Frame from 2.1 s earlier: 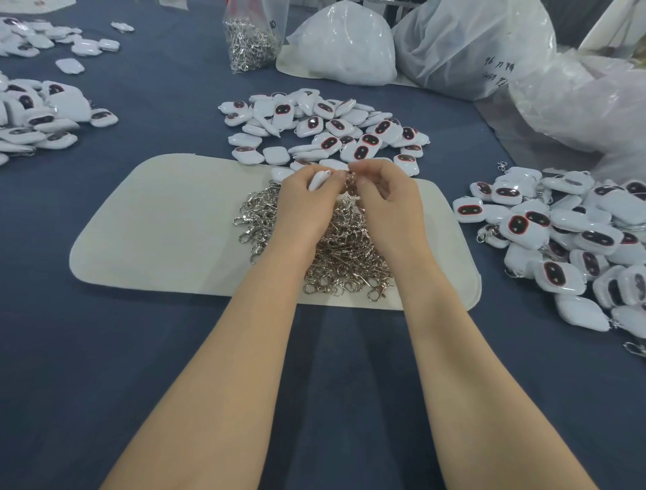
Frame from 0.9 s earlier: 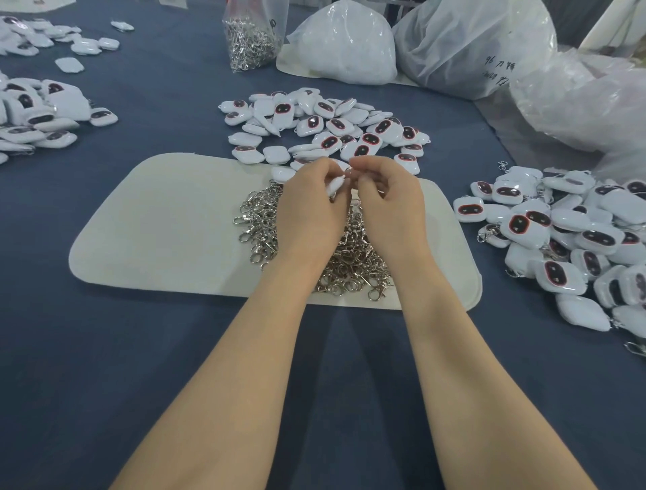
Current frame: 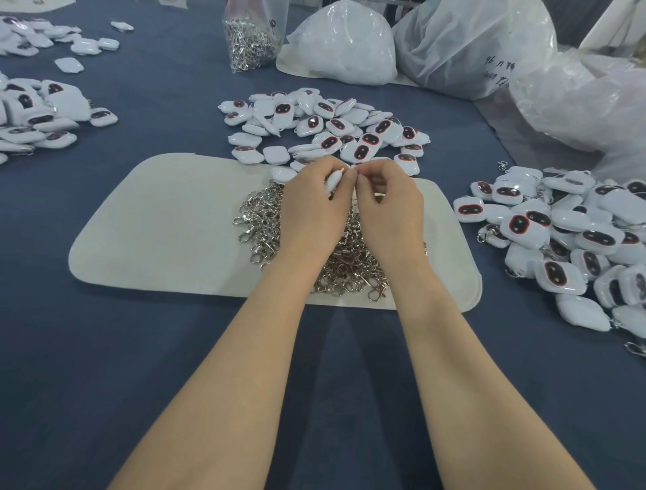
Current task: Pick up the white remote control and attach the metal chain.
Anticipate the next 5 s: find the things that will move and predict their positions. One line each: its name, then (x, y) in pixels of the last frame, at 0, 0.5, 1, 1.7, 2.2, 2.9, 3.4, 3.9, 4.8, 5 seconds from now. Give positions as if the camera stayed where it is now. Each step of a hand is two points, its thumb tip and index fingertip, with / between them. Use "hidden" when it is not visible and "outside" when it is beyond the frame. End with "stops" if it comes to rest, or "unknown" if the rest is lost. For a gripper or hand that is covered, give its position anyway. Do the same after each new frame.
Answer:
left hand: (351, 168)/(354, 176) (354, 168)/(356, 178) (353, 171)/(352, 182) (352, 173)/(356, 174) (348, 175)/(353, 179) (345, 173)/(351, 177) (343, 174)/(349, 178) (342, 176)/(346, 178) (367, 182)/(347, 174) (364, 181)/(355, 184)
right hand: (362, 174)/(352, 170) (363, 175)/(357, 175) (363, 178)/(359, 178) (358, 177)/(363, 176) (358, 176)/(362, 171) (354, 181)/(358, 175) (354, 181)/(358, 179) (358, 185)/(356, 184) (373, 184)/(376, 181) (374, 183)/(377, 182)

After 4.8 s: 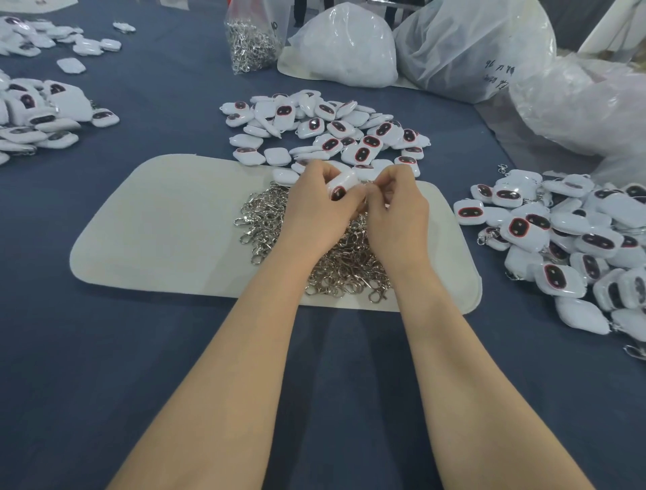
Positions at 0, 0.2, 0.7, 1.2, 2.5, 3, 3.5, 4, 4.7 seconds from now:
white remote control with red-rimmed black button panel: (342, 185) (342, 185) (342, 190) (337, 190) (335, 183) (347, 178) (330, 181) (331, 183) (331, 173)
metal keychain clasp: hidden hidden hidden hidden (352, 178) (351, 182) (350, 186) (349, 176) (348, 191)
left hand: (367, 184)/(347, 176) (364, 183)/(355, 186) (349, 183)/(343, 175) (346, 183)/(340, 173) (335, 175)/(335, 173) (356, 170)/(360, 158) (328, 171)/(327, 168) (333, 172)/(342, 176) (340, 165)/(340, 153)
right hand: (373, 185)/(376, 183) (374, 185)/(376, 184) (368, 187)/(369, 186) (362, 190)/(361, 190) (357, 170)/(353, 174) (362, 181)/(356, 194) (355, 186)/(349, 176) (350, 172)/(352, 169) (349, 180)/(346, 194)

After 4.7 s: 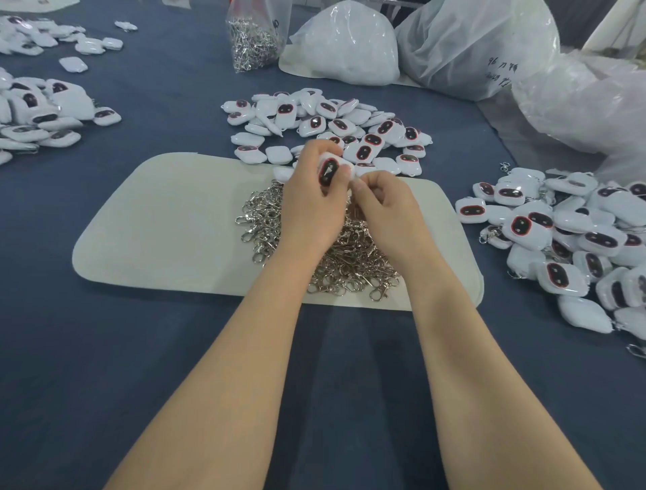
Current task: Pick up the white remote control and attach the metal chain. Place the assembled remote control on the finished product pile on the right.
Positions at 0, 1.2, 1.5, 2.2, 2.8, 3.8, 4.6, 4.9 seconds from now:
white remote control with red-rimmed black button panel: (334, 172) (326, 178) (344, 174) (413, 151) (530, 200) stops
metal keychain clasp: (351, 190) (349, 186) (359, 185) (382, 184) hidden hidden hidden hidden
white remote control with red-rimmed black button panel: hidden hidden hidden hidden (334, 179) (374, 183) (268, 155) (253, 146)
left hand: (343, 163)/(343, 151) (327, 172)/(326, 165) (352, 171)/(355, 155) (330, 154)/(328, 148) (301, 172)/(309, 159) (330, 188)/(340, 185) (265, 150)/(267, 162) (250, 144)/(254, 153)
right hand: (352, 179)/(349, 192) (351, 181)/(347, 186) (358, 189)/(350, 209) (404, 164)/(395, 176) (338, 191)/(346, 171) (381, 180)/(383, 170) (304, 233)/(311, 205) (306, 210)/(308, 182)

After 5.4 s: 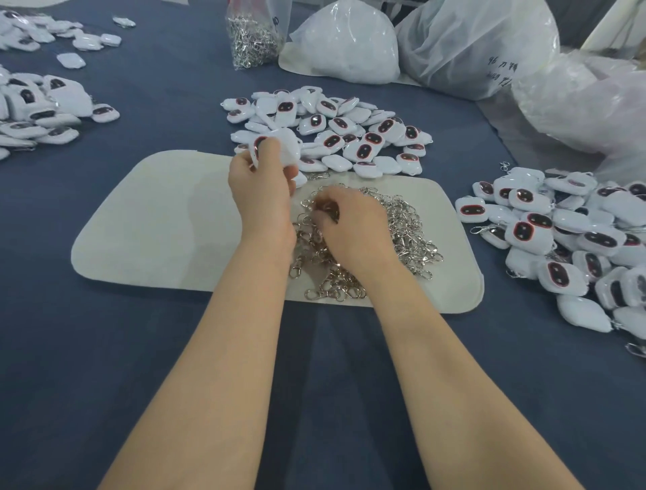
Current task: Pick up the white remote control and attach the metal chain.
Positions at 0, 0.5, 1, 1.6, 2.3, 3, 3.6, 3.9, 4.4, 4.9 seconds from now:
white remote control with red-rimmed black button panel: (276, 149) (313, 167) (328, 181) stops
metal keychain clasp: hidden (354, 175) (356, 174) (361, 178) (365, 183) stops
left hand: (272, 144)/(273, 150) (320, 169)/(311, 163) (351, 171)/(352, 178) (342, 171)/(351, 175) (344, 170)/(352, 171) (338, 171)/(349, 167) (339, 170)/(350, 168) (341, 171)/(351, 168) (343, 170)/(348, 167) (340, 167)/(341, 170)
right hand: (317, 207)/(312, 200) (358, 180)/(350, 167) (369, 173)/(359, 162) (346, 170)/(337, 168) (353, 179)/(357, 173) (352, 176)/(355, 172) (356, 177)/(356, 174) (357, 176)/(356, 172) (353, 175)/(347, 174) (354, 177)/(348, 167)

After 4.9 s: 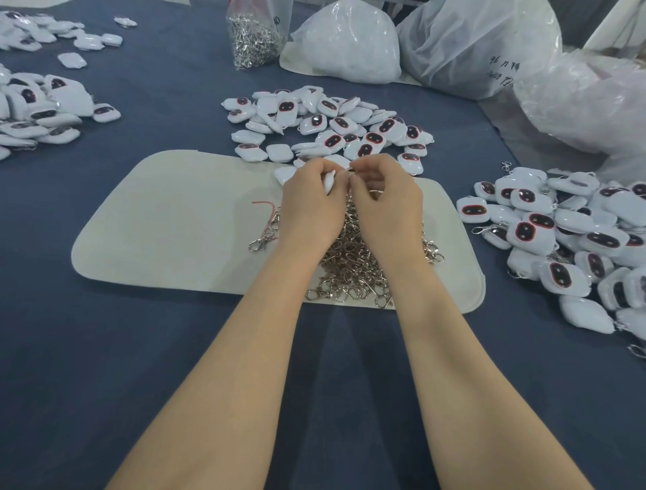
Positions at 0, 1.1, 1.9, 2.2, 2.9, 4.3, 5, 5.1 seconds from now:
white remote control with red-rimmed black button panel: (329, 182) (330, 179) (339, 183) (332, 182) hidden (346, 185) stops
left hand: (341, 167)/(342, 170) (342, 167)/(347, 169) (350, 173)/(358, 169) (343, 170)/(349, 174) (341, 139)/(332, 185) (356, 177)/(352, 175) (349, 179)/(347, 178) (348, 179)/(346, 177)
right hand: (355, 177)/(349, 167) (353, 177)/(356, 171) (365, 180)/(367, 174) (354, 179)/(359, 175) (368, 181)/(368, 178) (378, 179)/(378, 174) (372, 180)/(370, 176) (370, 182)/(368, 177)

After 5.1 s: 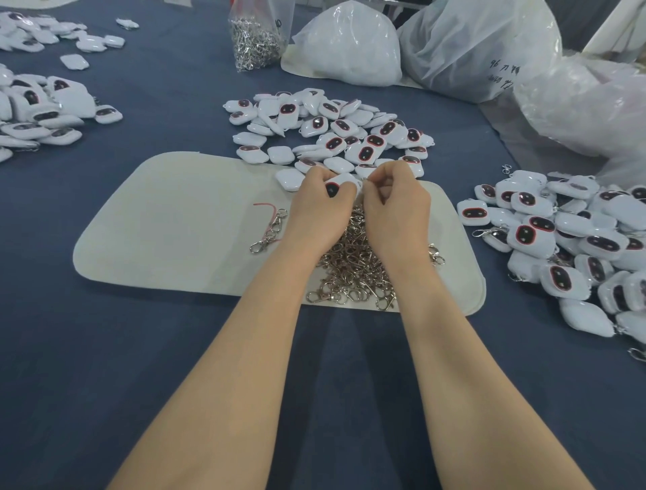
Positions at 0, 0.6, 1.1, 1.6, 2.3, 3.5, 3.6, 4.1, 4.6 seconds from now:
white remote control with red-rimmed black button panel: (342, 187) (340, 178) (338, 178) (330, 173) (325, 172) (331, 176) (329, 179) (337, 169) (335, 165)
metal keychain clasp: (363, 177) (358, 173) (362, 179) (356, 181) (349, 184) (345, 175) (343, 178) (355, 191) (353, 188)
left hand: (350, 181)/(347, 179) (337, 176)/(339, 178) (343, 176)/(349, 181) (340, 163)/(336, 170) (328, 160)/(326, 173) (329, 167)/(341, 178) (325, 167)/(336, 176) (349, 158)/(336, 173) (345, 154)/(339, 163)
right hand: (371, 184)/(369, 180) (360, 176)/(358, 168) (365, 165)/(362, 173) (352, 183)/(350, 188) (348, 178)/(349, 187) (344, 177)/(345, 176) (343, 178)/(343, 179) (357, 185)/(351, 194) (355, 180)/(353, 189)

